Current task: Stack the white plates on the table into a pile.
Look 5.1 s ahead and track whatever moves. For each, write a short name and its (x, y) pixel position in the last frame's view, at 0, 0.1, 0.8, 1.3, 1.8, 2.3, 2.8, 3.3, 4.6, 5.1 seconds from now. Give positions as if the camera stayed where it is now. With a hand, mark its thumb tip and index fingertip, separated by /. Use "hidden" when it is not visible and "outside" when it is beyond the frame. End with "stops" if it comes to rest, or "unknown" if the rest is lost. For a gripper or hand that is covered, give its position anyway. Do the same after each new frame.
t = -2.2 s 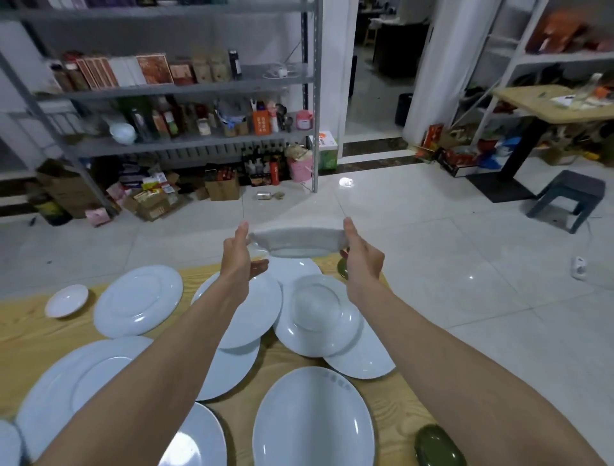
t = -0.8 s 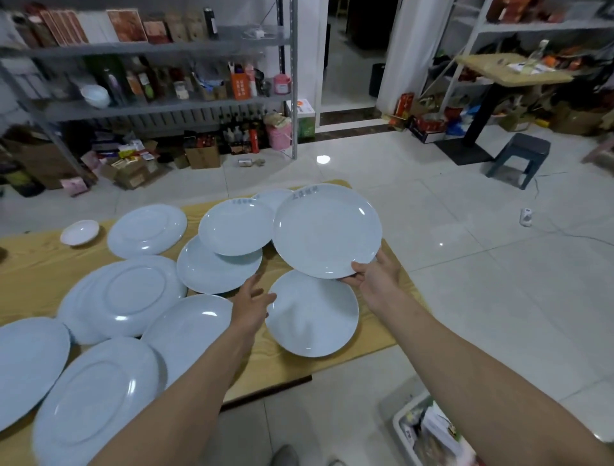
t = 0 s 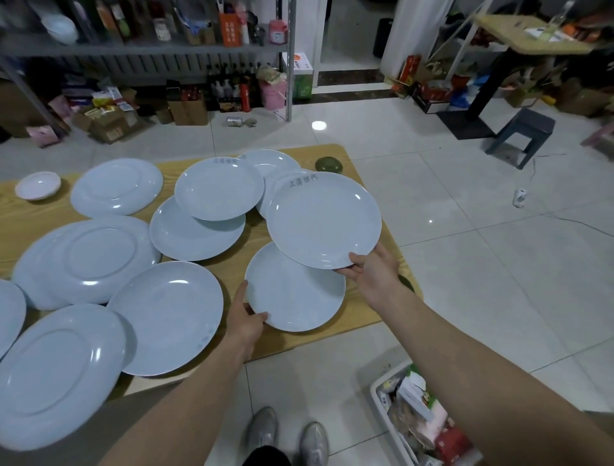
white plate with grey lettering: (324, 220) (325, 219) (285, 210) (36, 284) outside outside outside outside outside outside
white plate with grey lettering: (295, 286) (294, 287) (226, 263) (88, 301) outside outside outside outside outside outside
left hand: (269, 314)/(247, 280) (267, 314)/(246, 281) (201, 316)/(155, 278) (47, 378)/outside outside outside outside outside outside outside
right hand: (347, 258)/(357, 231) (347, 258)/(358, 231) (311, 244)/(319, 209) (188, 277)/(199, 230) outside outside outside outside outside outside

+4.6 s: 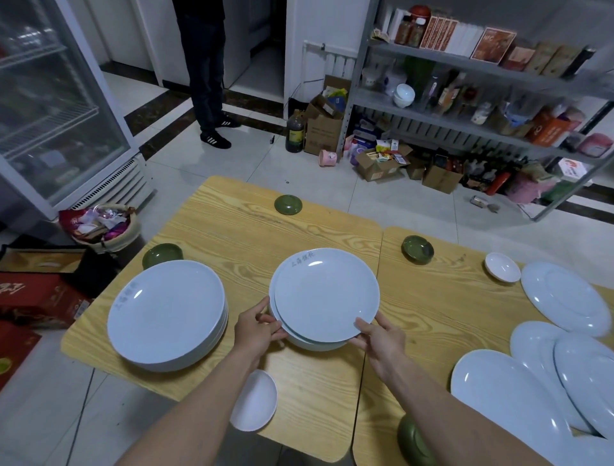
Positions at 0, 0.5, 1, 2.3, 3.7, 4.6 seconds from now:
left hand: (280, 328)/(269, 296) (280, 327)/(269, 296) (275, 321)/(276, 291) outside outside outside
right hand: (353, 323)/(365, 311) (347, 326)/(356, 323) (352, 323)/(361, 327) outside outside outside

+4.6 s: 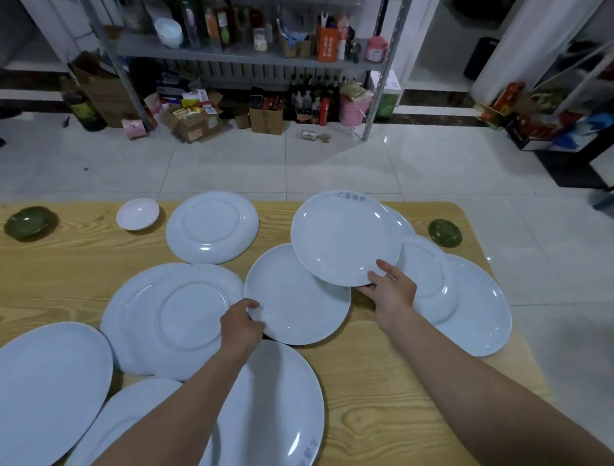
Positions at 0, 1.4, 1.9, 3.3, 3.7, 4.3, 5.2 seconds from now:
white plate with grey lettering: (346, 238) (234, 253) outside outside outside outside outside
white round plate: (297, 294) (153, 313) outside outside outside outside hidden
left hand: (259, 325)/(258, 305) (96, 387)/(87, 349) outside outside outside outside outside
right hand: (365, 276)/(373, 263) (284, 300)/(296, 269) outside/(16, 413) outside outside outside outside

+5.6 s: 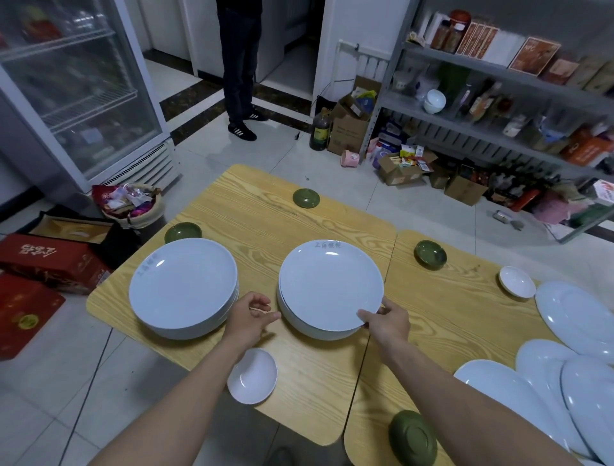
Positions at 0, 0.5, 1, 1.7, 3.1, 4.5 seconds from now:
white plate with grey lettering: (331, 285) (328, 285) (326, 274) stops
left hand: (279, 315)/(269, 305) (282, 311)/(274, 304) (346, 300)/(342, 272) outside/(608, 444) outside outside
right hand: (359, 314)/(372, 297) (358, 310)/(371, 295) (389, 324)/(408, 283) outside outside outside

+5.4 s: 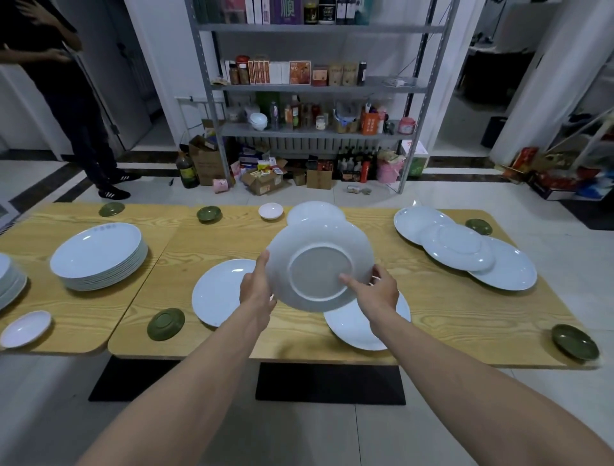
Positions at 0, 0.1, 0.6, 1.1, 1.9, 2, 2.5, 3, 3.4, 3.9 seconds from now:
white plate with grey lettering: (319, 265) (322, 261) (342, 257) (345, 244) (385, 244) (387, 245) (390, 242) (380, 223) (318, 224) (173, 237)
white plate with grey lettering: (366, 316) (366, 316) (366, 316) (366, 316) (366, 316) (365, 311) (367, 310) (333, 271) (262, 272) (124, 284)
left hand: (267, 250)/(274, 272) (269, 244)/(274, 265) (294, 266)/(281, 250) (302, 250)/(294, 237) (334, 308)/(321, 289) (336, 317)/(324, 297) (338, 325)/(331, 303) (315, 298)/(296, 279) (247, 308)/(224, 288) (110, 324)/(85, 306)
right hand: (339, 273)/(361, 265) (346, 258)/(361, 258) (376, 273)/(369, 269) (373, 274)/(372, 264) (400, 280)/(401, 267) (401, 282)/(403, 268) (404, 277)/(405, 263) (394, 258)/(392, 243) (338, 257)/(336, 241) (219, 266)/(220, 253)

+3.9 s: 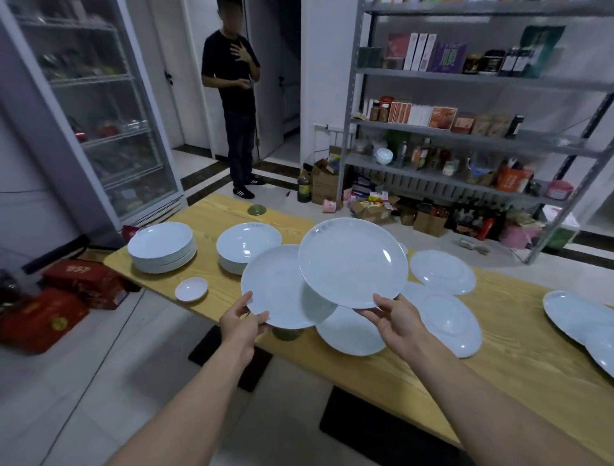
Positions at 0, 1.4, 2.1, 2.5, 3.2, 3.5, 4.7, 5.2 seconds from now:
white plate with grey lettering: (353, 262) (297, 240) (278, 257) (269, 262) (266, 263) (265, 263) (241, 249) (241, 249)
white plate with grey lettering: (289, 286) (242, 238) (238, 241) (239, 241) (242, 243) (242, 243) hidden hidden
left hand: (269, 315)/(252, 292) (226, 251)/(220, 242) (219, 250)/(215, 238) (219, 250)/(216, 237) (218, 250)/(214, 236) (218, 250)/(215, 236) (340, 256)/(343, 234) (402, 279)/(401, 261)
right hand: (372, 298)/(371, 284) (285, 233)/(289, 231) (265, 243)/(268, 243) (258, 245)/(263, 247) (250, 251)/(263, 251) (249, 252)/(262, 249) (370, 271)/(390, 246) (433, 300)/(458, 285)

